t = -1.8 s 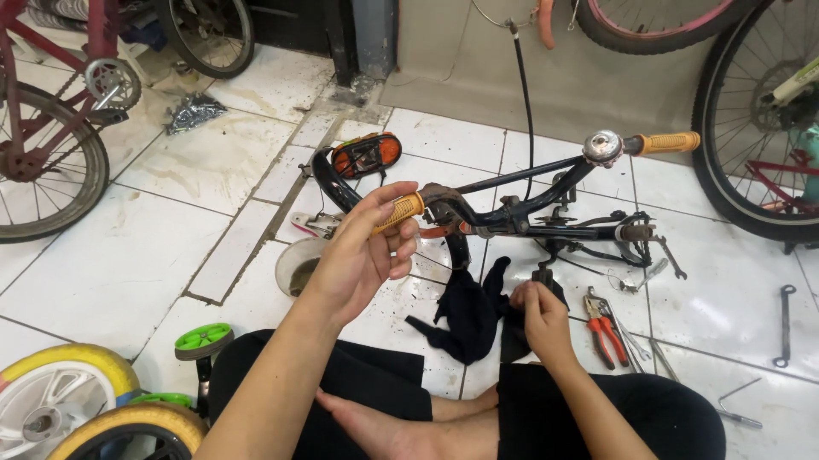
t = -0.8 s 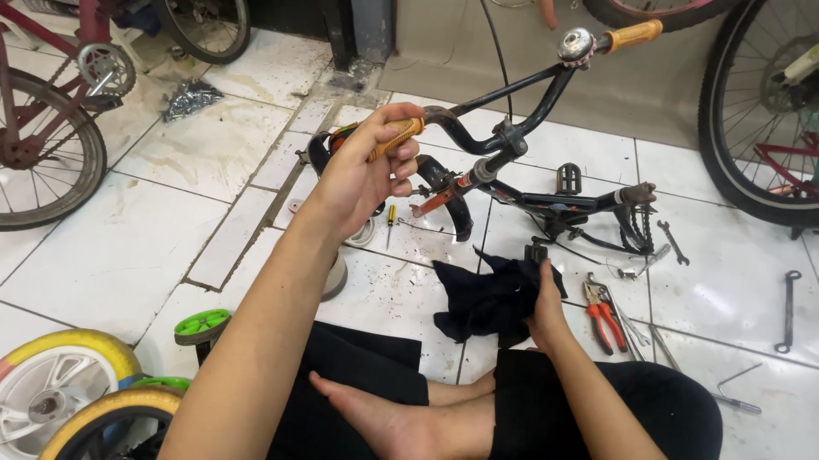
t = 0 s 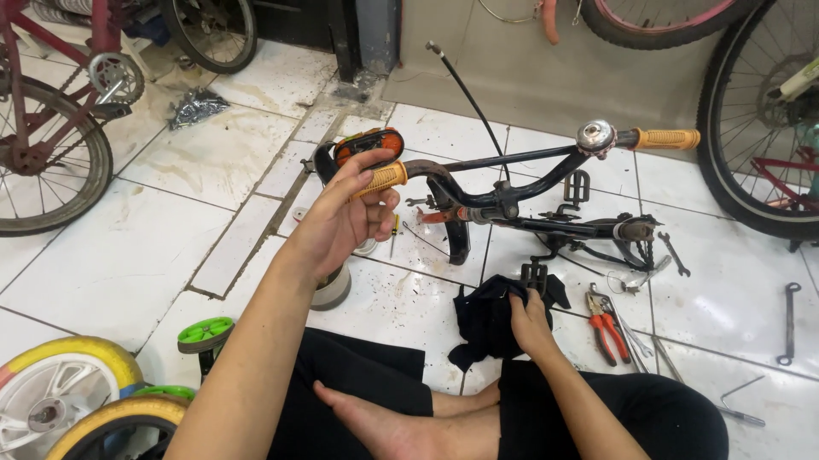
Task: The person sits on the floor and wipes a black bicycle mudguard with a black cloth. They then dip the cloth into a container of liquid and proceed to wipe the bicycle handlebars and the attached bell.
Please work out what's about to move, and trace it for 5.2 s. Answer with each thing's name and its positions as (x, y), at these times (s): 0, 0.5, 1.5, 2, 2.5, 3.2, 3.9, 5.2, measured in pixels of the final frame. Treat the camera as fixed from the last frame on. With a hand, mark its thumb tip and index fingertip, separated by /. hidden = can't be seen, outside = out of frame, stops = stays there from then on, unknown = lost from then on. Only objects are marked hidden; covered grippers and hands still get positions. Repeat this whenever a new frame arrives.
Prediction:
black wiping cloth: (486, 319) (464, 316) (445, 287) (411, 251) (307, 234) (323, 277) (304, 262) (312, 243)
left hand: (365, 172)/(389, 151) (456, 339)/(441, 269) (372, 273)/(370, 279) (424, 320)/(398, 280) (446, 349)/(445, 329) (436, 348)/(439, 352) (446, 348)/(445, 337) (325, 259)/(310, 235)
right hand: (514, 286)/(516, 290) (479, 317)/(479, 306) (471, 309)/(466, 298) (431, 262)/(440, 225) (332, 246)/(314, 220) (340, 282)/(327, 271) (331, 253)/(326, 252) (341, 241)/(326, 229)

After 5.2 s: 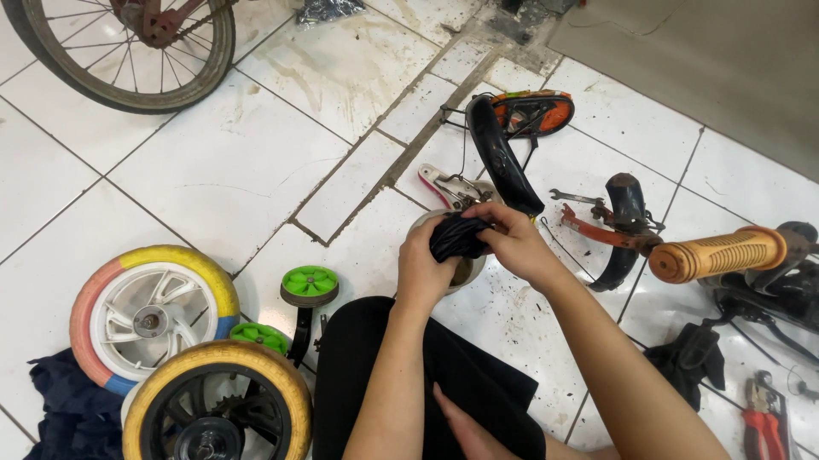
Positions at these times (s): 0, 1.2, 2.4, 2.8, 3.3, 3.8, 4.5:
black wiping cloth: (458, 238) (447, 235) (447, 234) (438, 242) stops
left hand: (460, 254)/(446, 216) (445, 236)/(434, 223) (435, 224)/(430, 218) (420, 207)/(414, 208) (373, 205)/(387, 205) stops
right hand: (482, 235)/(465, 214) (456, 249)/(456, 217) (435, 255)/(437, 223) (428, 262)/(435, 234) (438, 254)/(428, 235) (438, 248)/(429, 233) (427, 253)/(433, 227)

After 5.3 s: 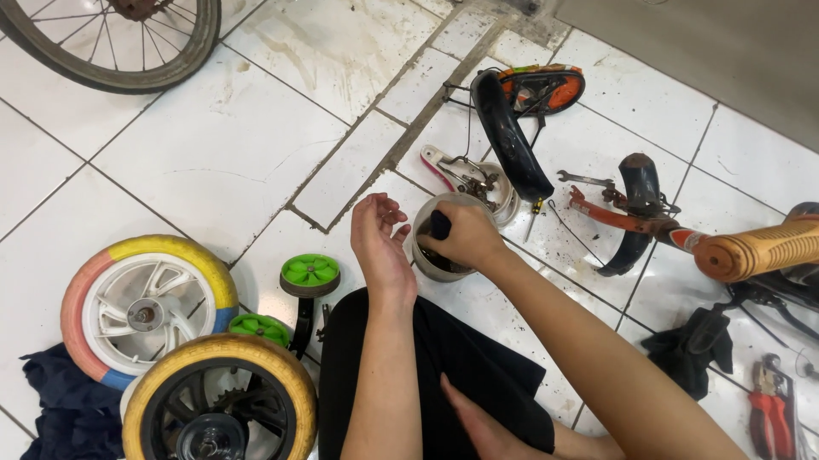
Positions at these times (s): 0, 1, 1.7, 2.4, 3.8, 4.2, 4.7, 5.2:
black wiping cloth: (440, 227) (442, 231) (441, 231) (474, 222) (768, 418) outside outside (774, 437)
left hand: (371, 197)/(384, 196) (370, 198)/(378, 197) (372, 199)/(381, 200) (440, 212)/(433, 218) outside/(811, 394) outside outside outside/(788, 382)
right hand: (426, 240)/(437, 220) (436, 234)/(438, 224) (430, 238)/(439, 227) (455, 239)/(476, 201) (788, 398)/outside outside outside (784, 427)/(797, 403)

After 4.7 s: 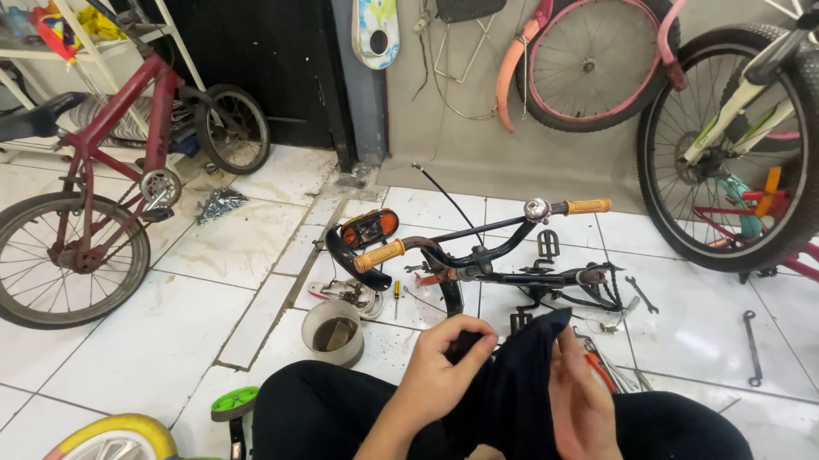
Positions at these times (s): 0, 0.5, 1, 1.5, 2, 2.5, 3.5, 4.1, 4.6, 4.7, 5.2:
black bicycle frame with handlebars and bell: (482, 264) (482, 264) (482, 264) (482, 264) (488, 266) (487, 256) (468, 238) (469, 227) (469, 227) (469, 227) (465, 255)
black wiping cloth: (514, 377) (491, 345) (475, 328) (490, 317) (395, 259) (391, 259) (378, 251) (410, 261) (378, 234) (378, 238) (369, 312)
left hand: (491, 345)/(494, 342) (477, 338)/(474, 312) (465, 320)/(471, 312) (384, 259)/(364, 239) (385, 254)/(386, 261) (360, 257)/(373, 274) (354, 258)/(374, 268) (412, 305)/(400, 292) (389, 244)/(370, 225) (383, 233)/(369, 217) (320, 274)/(352, 275)
right hand: (564, 358)/(542, 317) (510, 343)/(510, 328) (491, 346)/(486, 314) (524, 285)/(516, 287) (409, 270)/(399, 250) (401, 270)/(397, 253) (371, 285)/(366, 271) (415, 229)/(409, 217) (392, 199)/(386, 180) (396, 196)/(386, 187) (349, 327)/(362, 288)

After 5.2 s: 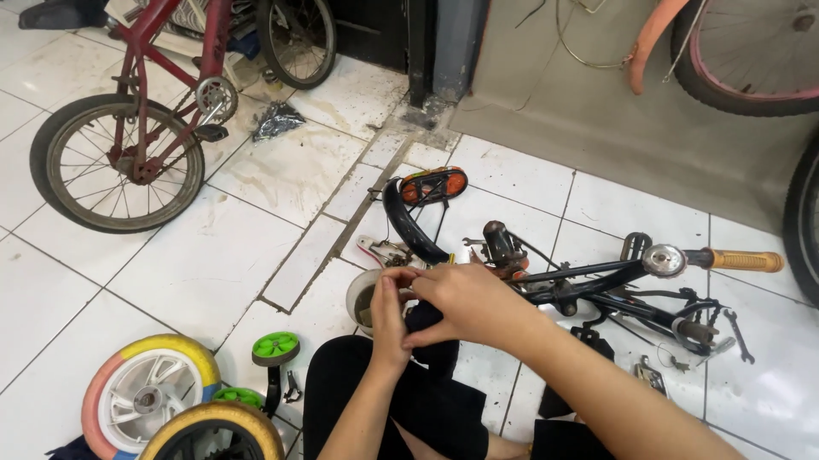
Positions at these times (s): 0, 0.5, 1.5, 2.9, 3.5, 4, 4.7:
black bicycle frame with handlebars and bell: (566, 291) (576, 286) (610, 280) (603, 281) (603, 282) (603, 278) (595, 281)
black wiping cloth: (433, 332) (438, 320) (526, 282) (561, 316) (504, 291) (535, 298) (512, 262)
left hand: (382, 275)/(416, 276) (408, 291)/(436, 310) (449, 270)/(458, 261) (485, 269)/(473, 236) (498, 274)/(487, 265) (493, 277)/(485, 265) (495, 286)/(480, 268)
right hand: (408, 347)/(428, 300) (421, 300)/(449, 275) (516, 258)/(543, 248) (584, 292)/(591, 274) (501, 293)/(505, 281) (526, 301)/(537, 278) (514, 298)/(506, 260)

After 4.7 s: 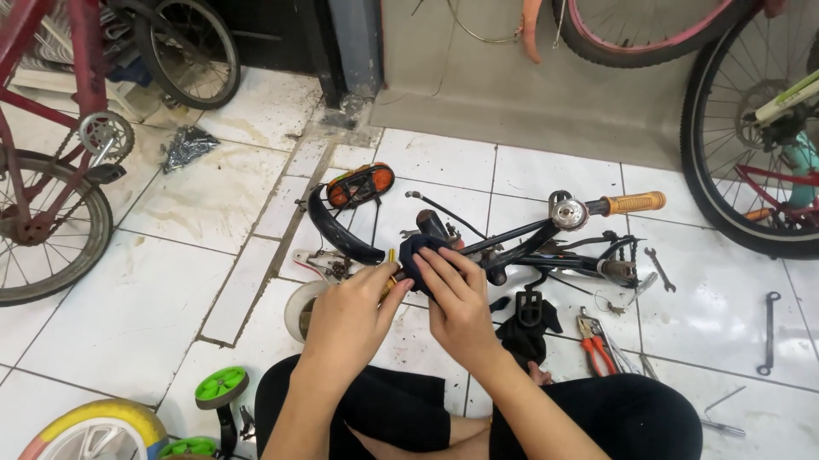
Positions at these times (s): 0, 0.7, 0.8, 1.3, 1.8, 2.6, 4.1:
black bicycle frame with handlebars and bell: (496, 262) (483, 266) (478, 267) (502, 262) (485, 269) stops
black wiping cloth: (422, 258) (494, 272) (489, 270) (466, 274) (501, 275) (542, 300) (507, 317)
left hand: (406, 286)/(392, 271) (405, 289)/(392, 274) (405, 287)/(391, 274) (401, 292)/(384, 276) (399, 300)/(384, 283) (398, 304)/(378, 290) (401, 308)/(385, 282)
right hand: (432, 293)/(415, 258) (522, 271)/(503, 235) (510, 281)/(491, 239) (486, 300)/(466, 268) (521, 287)/(513, 248) (576, 295)/(564, 268) (500, 311)/(491, 307)

